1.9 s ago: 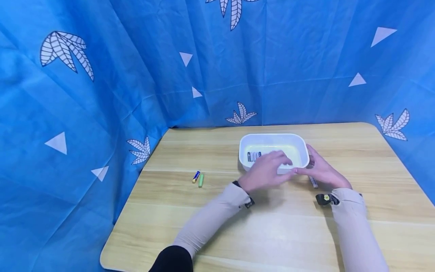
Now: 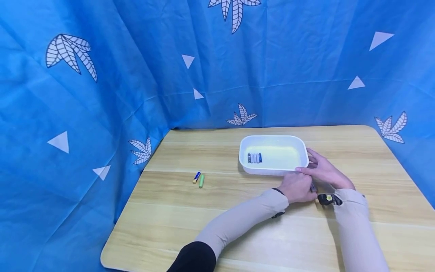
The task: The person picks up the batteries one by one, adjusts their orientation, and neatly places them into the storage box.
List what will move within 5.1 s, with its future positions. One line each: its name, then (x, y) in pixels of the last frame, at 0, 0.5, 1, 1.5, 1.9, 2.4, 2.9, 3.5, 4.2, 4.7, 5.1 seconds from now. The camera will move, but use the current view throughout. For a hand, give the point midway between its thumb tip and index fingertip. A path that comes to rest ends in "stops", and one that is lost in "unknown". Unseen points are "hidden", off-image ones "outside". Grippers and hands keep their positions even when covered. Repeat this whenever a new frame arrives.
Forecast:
silver-gray battery: (313, 187) (311, 188) (300, 190) (289, 170) (274, 151) (266, 148) (264, 152) (263, 155) stops
left hand: (309, 194) (308, 195) (298, 197) (287, 173) (273, 153) (265, 150) (263, 155) stops

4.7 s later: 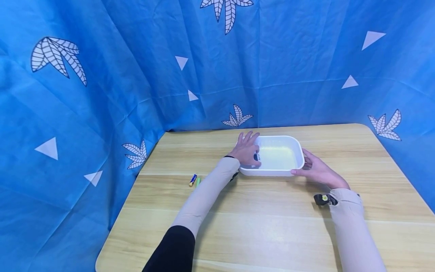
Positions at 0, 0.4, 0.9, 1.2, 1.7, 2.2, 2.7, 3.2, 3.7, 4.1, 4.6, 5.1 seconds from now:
green battery: (198, 181) (198, 181) (198, 181) (198, 181) (198, 181) (198, 181) (198, 184) (198, 183) (201, 181) (209, 177) (218, 168) (232, 155)
left hand: (257, 159) (259, 156) (250, 150) (234, 153) (205, 167) (196, 180) (196, 186) (197, 185) (200, 183) (207, 178) (217, 169) (230, 157)

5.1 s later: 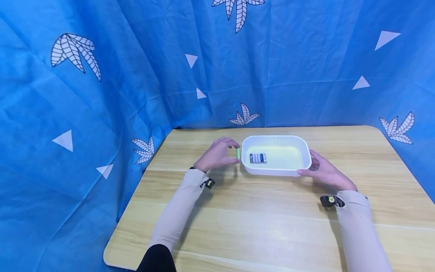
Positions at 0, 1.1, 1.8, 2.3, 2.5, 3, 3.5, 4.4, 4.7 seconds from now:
green battery: (239, 153) (264, 148) (270, 152) (270, 153) (271, 153) (270, 154) stops
left hand: (237, 155) (264, 149) (268, 156) (268, 158) (268, 159) (266, 159) (267, 160) (269, 149) (260, 141)

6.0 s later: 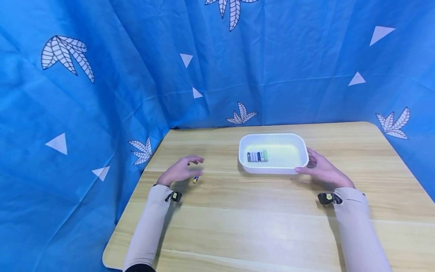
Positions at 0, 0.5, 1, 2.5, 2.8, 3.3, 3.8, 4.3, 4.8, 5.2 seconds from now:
blue and yellow battery: (196, 178) (196, 177) (196, 178) (223, 157) (233, 152) (246, 150) (255, 149) (259, 149) (264, 148) (268, 150)
left hand: (200, 167) (196, 179) (196, 180) (222, 159) (233, 153) (246, 152) (255, 151) (259, 150) (265, 149) (268, 152)

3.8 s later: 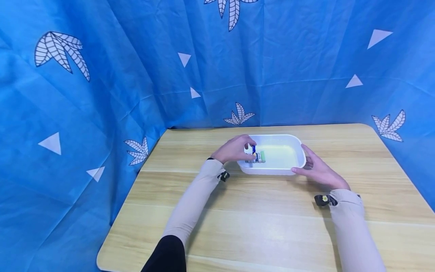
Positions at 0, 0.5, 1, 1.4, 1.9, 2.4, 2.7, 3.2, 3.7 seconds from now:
blue and yellow battery: (254, 150) (257, 150) (262, 149) (266, 151) stops
left hand: (253, 152) (257, 151) (263, 150) (266, 153) (265, 159) stops

